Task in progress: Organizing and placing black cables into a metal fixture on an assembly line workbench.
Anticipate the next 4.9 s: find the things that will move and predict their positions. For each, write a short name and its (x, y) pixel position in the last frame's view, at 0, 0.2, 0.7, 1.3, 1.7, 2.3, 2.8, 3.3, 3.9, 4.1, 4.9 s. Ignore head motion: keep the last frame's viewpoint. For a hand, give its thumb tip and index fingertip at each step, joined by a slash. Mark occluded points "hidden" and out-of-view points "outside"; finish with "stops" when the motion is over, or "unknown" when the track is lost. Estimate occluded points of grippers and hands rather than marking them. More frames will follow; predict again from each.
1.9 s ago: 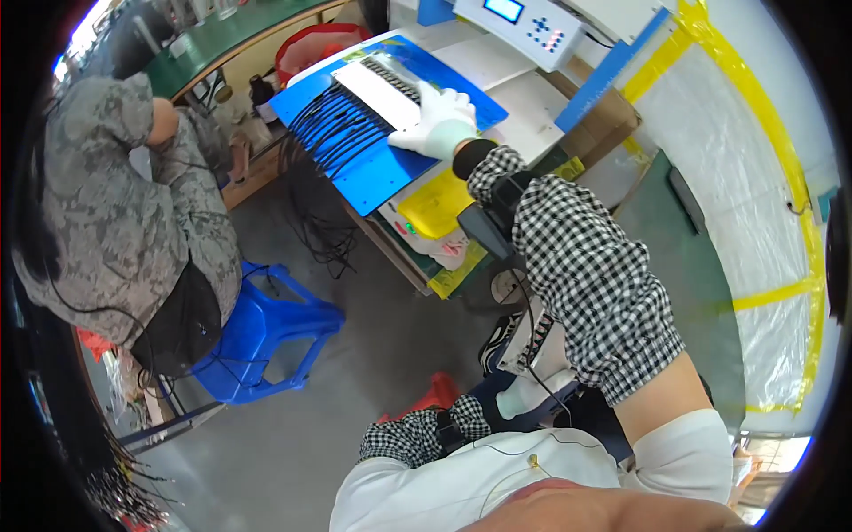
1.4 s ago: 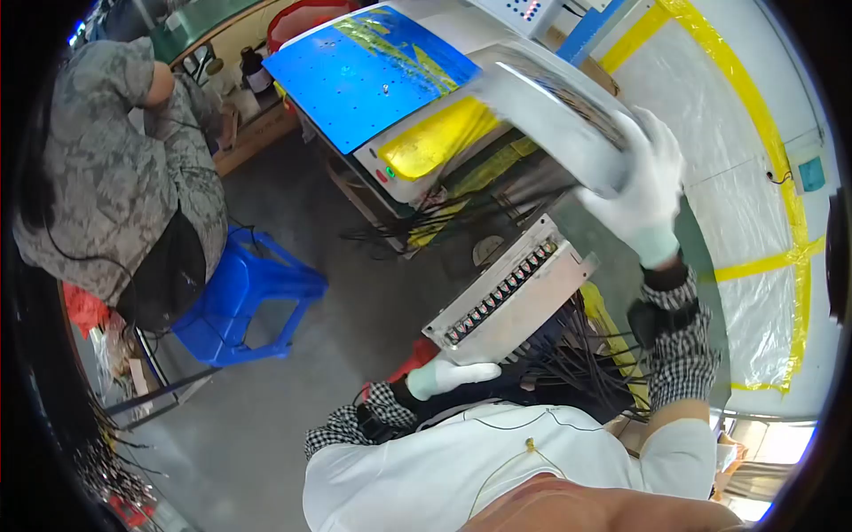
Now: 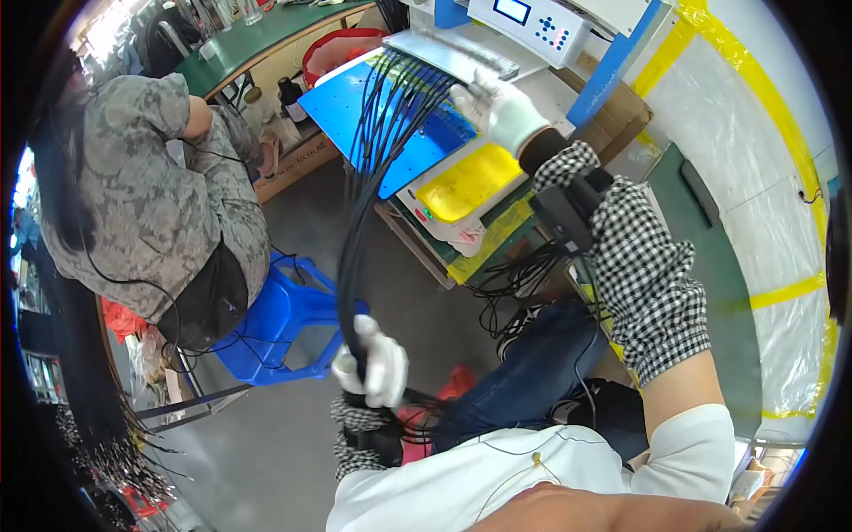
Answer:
hinged metal cable fixture: hidden (648, 227) (648, 227) (648, 227) (648, 227) (648, 227) (655, 227) (652, 276) (692, 321) (690, 335) (713, 351)
hinged metal cable fixture: (449, 56) (427, 80) (414, 78) (402, 89) (537, 67) stops
bundle of black cables: (519, 277) (519, 277) (519, 277) (519, 277) (519, 277) (519, 277) (648, 266) (652, 351) (689, 384) (679, 399) (686, 400)
bundle of black cables: (354, 239) (330, 232) (306, 208) (287, 222) (417, 96) stops
left hand: (339, 353)/(387, 319) (330, 327)/(357, 289) (311, 299)/(337, 260) (287, 287)/(312, 255) (366, 256)/(346, 235) (566, 232)/(557, 199) (677, 246)/(673, 262) (696, 373)/(686, 376) (722, 403)/(708, 416) (707, 418)/(696, 427) (713, 426)/(703, 431)
right hand: (478, 69)/(465, 72) (452, 87)/(443, 90) (430, 88)/(423, 92) (413, 110)/(416, 125) (460, 195)/(476, 208) (703, 309)/(703, 313) (713, 308)/(717, 311) (721, 341)/(720, 340) (736, 383)/(728, 393) (730, 399)/(720, 405) (768, 399)/(764, 398)

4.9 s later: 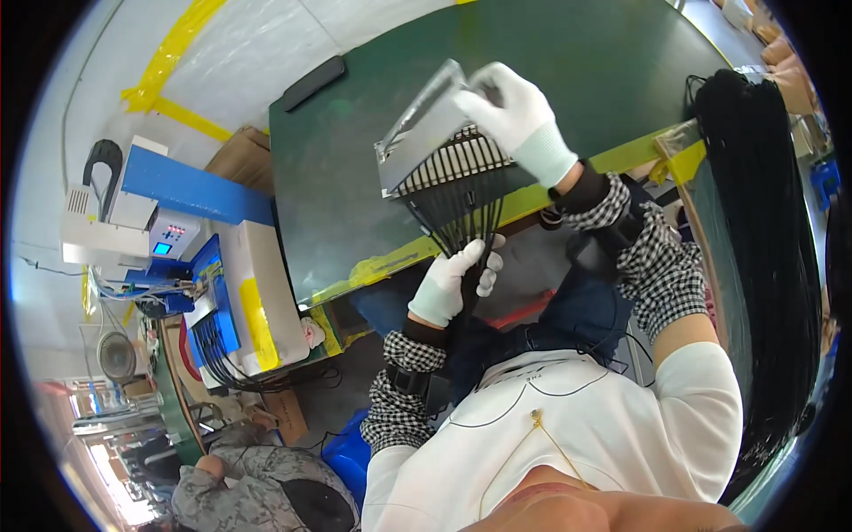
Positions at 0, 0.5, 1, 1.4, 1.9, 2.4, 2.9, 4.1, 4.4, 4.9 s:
bundle of black cables: (463, 237) (474, 303) (464, 234) (388, 272) (313, 61) (468, 49) (500, 28) (491, 25) stops
left hand: (474, 244)/(495, 245) (462, 272)/(457, 251) (430, 215)/(456, 220) (379, 255)/(412, 264) (142, 59)/(151, 54) (354, 68)/(355, 68) (368, 38)/(384, 68) (346, 60)/(362, 72) (355, 59)/(369, 71) (362, 57)/(376, 72)
right hand: (447, 105)/(462, 101) (283, 227)/(273, 207) (466, 172)/(433, 109) (462, 176)/(437, 113) (403, 91)/(403, 97) (567, 62)/(551, 18) (805, 127)/(803, 132) (797, 95)/(795, 94) unknown

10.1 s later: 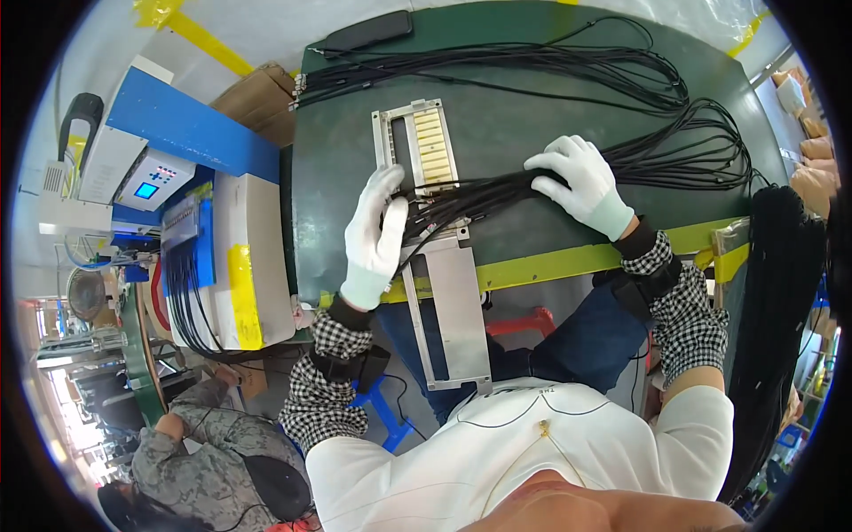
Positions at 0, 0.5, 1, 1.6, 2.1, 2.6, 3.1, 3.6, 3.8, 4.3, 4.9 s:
bundle of black cables: (586, 166) (581, 146) (575, 153) stops
single black cable: hidden (460, 192) (469, 183) (492, 212) (523, 199) (532, 200) (509, 191) (482, 188) (466, 214) (435, 219) (433, 216)
left hand: (402, 196)/(400, 174) (431, 163)/(416, 131) (415, 150)/(403, 136) (475, 225)/(474, 213) (520, 194)/(507, 209) (537, 193)/(523, 198) (516, 192)/(503, 203) (439, 194)/(437, 213) (410, 212)/(408, 206) (386, 229)/(387, 214) (417, 222)/(414, 208)
right hand: (539, 183)/(534, 162) (500, 172)/(492, 159) (475, 190)/(473, 173) (491, 225)/(490, 209) (533, 202)/(534, 182) (551, 200)/(548, 183) (518, 196)/(517, 176) (514, 185)/(513, 178) (487, 212)/(490, 205) (460, 210)/(464, 204) (476, 218)/(451, 210)

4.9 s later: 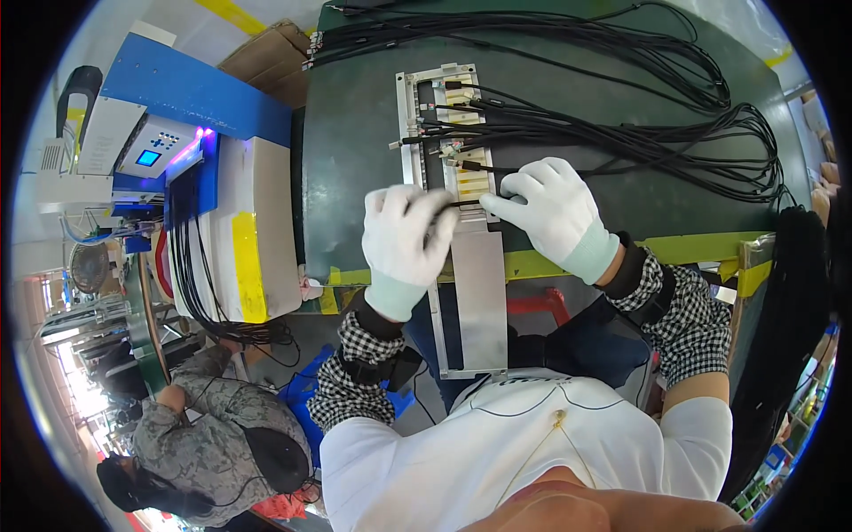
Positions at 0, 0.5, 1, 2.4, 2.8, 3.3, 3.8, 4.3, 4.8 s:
single black cable: (487, 169) (464, 163) (457, 178) (463, 200) (469, 194) stops
single black cable: hidden hidden hidden hidden hidden hidden (470, 128) (465, 133) (462, 155)
left hand: (451, 209)/(448, 193) (455, 166)/(449, 166) (454, 177)/(449, 180) (439, 196)/(452, 185) (450, 167)/(444, 155) (457, 142)/(435, 128) (459, 135)/(450, 123) (452, 138)/(450, 124) (422, 161)/(422, 154)
right hand: (519, 209)/(492, 198) (484, 164)/(482, 148) (470, 184)/(468, 162) (501, 194)/(479, 182) (512, 182)/(488, 174) (491, 151)/(478, 138) (498, 120)/(491, 109) (478, 147)/(467, 121) (485, 161)/(478, 141)

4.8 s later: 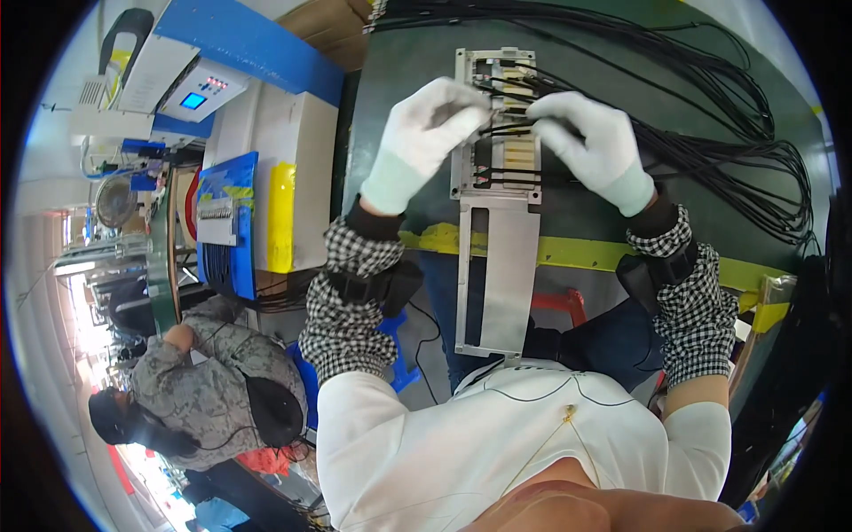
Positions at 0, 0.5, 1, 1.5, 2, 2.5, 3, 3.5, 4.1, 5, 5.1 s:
single black cable: (511, 128) (508, 163) (508, 154) stops
single black cable: hidden hidden hidden hidden hidden (516, 116) (512, 91) (511, 92) (504, 124) (519, 129) (519, 129)
left hand: (482, 114)/(482, 109) (464, 151)/(470, 134) (456, 149)/(460, 132) (463, 152)/(470, 134) (479, 157)/(487, 142) (478, 120)/(480, 107) (492, 94)/(491, 83) (473, 105)/(475, 89) (455, 116)/(469, 97) (491, 110)/(490, 96) (488, 112)/(488, 98)
right hand: (540, 126)/(536, 107) (542, 153)/(542, 149) (539, 142)/(540, 140) (531, 144)/(535, 144) (539, 167)/(526, 150) (556, 140)/(536, 125) (525, 99)/(517, 76) (542, 106)/(534, 94) (541, 133)/(530, 124) (548, 107)/(544, 86) (548, 102)/(545, 81)

